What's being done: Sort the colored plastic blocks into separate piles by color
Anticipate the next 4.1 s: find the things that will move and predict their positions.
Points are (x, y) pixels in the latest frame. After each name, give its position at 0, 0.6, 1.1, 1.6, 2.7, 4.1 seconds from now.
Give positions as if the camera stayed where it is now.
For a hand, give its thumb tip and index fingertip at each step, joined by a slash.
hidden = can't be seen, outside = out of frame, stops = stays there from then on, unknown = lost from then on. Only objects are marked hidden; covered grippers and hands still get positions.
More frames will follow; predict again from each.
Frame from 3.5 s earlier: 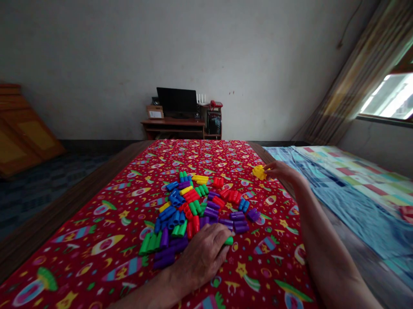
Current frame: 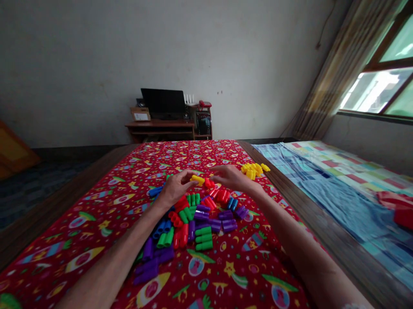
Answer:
yellow plastic block: (198, 179) (207, 177) (252, 163) (254, 167) hidden hidden
left hand: (200, 182)/(196, 178) (204, 182)/(202, 177) (200, 187)/(205, 188) (200, 188)/(206, 189) stops
right hand: (215, 176)/(210, 175) (214, 178)/(214, 182) (256, 165)/(254, 167) (264, 170)/(268, 168) (266, 171)/(261, 164) unknown

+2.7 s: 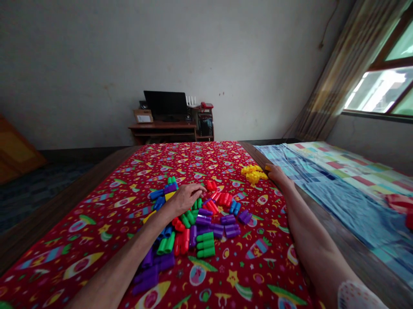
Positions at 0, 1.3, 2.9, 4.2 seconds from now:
red plastic block: (225, 199) (225, 199) hidden (224, 179)

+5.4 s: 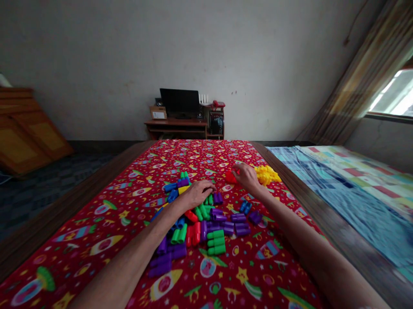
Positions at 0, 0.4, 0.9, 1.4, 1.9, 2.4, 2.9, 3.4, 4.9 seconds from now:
yellow plastic block: (183, 189) (183, 189) (183, 189) (183, 189) (184, 198) (212, 177) (273, 162) hidden hidden
red plastic block: hidden (193, 201) (193, 201) (209, 175) (232, 174) hidden hidden hidden hidden
red plastic block: hidden hidden hidden (196, 199) (196, 199) (196, 199) (196, 199) (196, 199) (202, 190)
green plastic block stack: hidden hidden hidden (194, 189) (194, 189) (194, 189) (194, 189) (194, 189) (201, 176)
blue plastic block: hidden hidden hidden hidden (193, 179) (193, 179) (193, 179) (193, 179) (202, 163)
left hand: (211, 190)/(216, 193) (193, 185)/(203, 180) (186, 185)/(190, 180) unknown
right hand: (232, 171)/(230, 170) (205, 207)/(200, 197) (204, 200)/(201, 193) (216, 179)/(213, 178) (238, 171)/(233, 169) (207, 180)/(204, 183) (278, 160)/(276, 163) (273, 160)/(275, 163) (202, 194)/(206, 184)

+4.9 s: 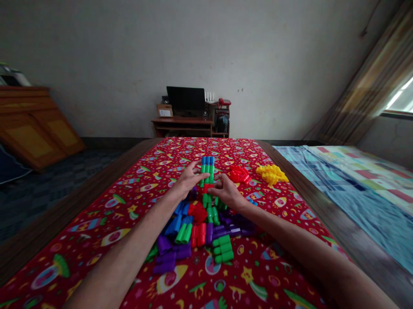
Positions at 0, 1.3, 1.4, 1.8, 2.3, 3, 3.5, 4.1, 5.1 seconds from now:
red plastic block: (208, 188) (241, 172) (240, 173) hidden hidden hidden hidden hidden hidden
green plastic block stack: (207, 173) (198, 189) (197, 189) (206, 185) (201, 182) (197, 180) hidden hidden (192, 174)
blue plastic block: (208, 160) (209, 180) (209, 181) (218, 186) (219, 192) hidden hidden hidden hidden
red plastic block: (199, 212) (199, 212) (199, 212) (199, 212) (199, 212) (199, 212) (199, 212) (212, 189) hidden
left hand: (211, 173)/(204, 161) (204, 178)/(197, 183) (203, 181)/(198, 181) (206, 196)/(213, 182) (197, 191)/(207, 174) (203, 188)/(206, 175) (198, 182)/(199, 172) (200, 186)/(202, 186) (189, 207)/(192, 204)
right hand: (207, 191)/(211, 182) (242, 168)/(243, 171) (241, 164)/(242, 169) (216, 191)/(209, 181) (213, 200)/(209, 184) (217, 192)/(213, 184) (208, 208)/(204, 209) (216, 191)/(216, 191) (215, 192)/(212, 197)

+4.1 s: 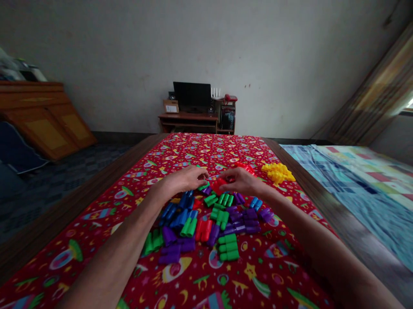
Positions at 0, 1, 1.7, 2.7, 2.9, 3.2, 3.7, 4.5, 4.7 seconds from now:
red plastic block: (197, 203) (199, 202) (195, 205) (239, 162) (244, 161) (242, 166) hidden hidden hidden
red plastic block: (203, 230) (203, 230) (203, 230) (207, 221) (200, 191) (188, 172) (230, 160) (237, 168) hidden
left hand: (205, 182)/(207, 182) (194, 202)/(197, 199) (198, 195)/(203, 188) (202, 225)/(205, 221) (201, 196)/(204, 191) (193, 176)/(193, 170) (225, 192)/(223, 171) (217, 203)/(220, 195) (212, 199)/(216, 190)
right hand: (221, 187)/(221, 187) (220, 188)/(217, 193) (205, 204)/(197, 197) (239, 163)/(235, 162) (247, 163)/(244, 161) (244, 161)/(240, 162) (231, 164)/(230, 166) (242, 170)/(245, 176) (238, 192)/(235, 192)

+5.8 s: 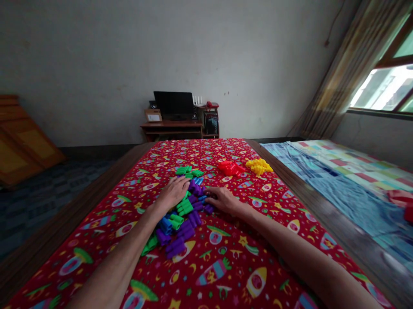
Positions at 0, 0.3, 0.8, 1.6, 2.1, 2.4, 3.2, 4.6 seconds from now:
blue plastic block: hidden (212, 198) (215, 195) (237, 186) (241, 185) stops
purple plastic block: (208, 209) (214, 206) (214, 206) (214, 206) (215, 195) (223, 184) (270, 187) (270, 187)
purple plastic block: hidden (200, 191) (201, 191) (202, 191) (203, 190) (204, 193) (216, 189) (269, 185)
left hand: (189, 183)/(191, 181) (188, 183)/(191, 182) (207, 202)/(203, 199) (204, 197)/(201, 191) (198, 193)/(204, 181) (197, 195)/(206, 186) (214, 190)/(213, 188) (215, 200)/(217, 177)
right hand: (206, 200)/(203, 195) (214, 194)/(210, 193) (218, 189)/(214, 189) (237, 182)/(237, 181) (215, 204)/(214, 201) (225, 189)/(224, 188) (225, 187)/(223, 189) (221, 197)/(211, 195)

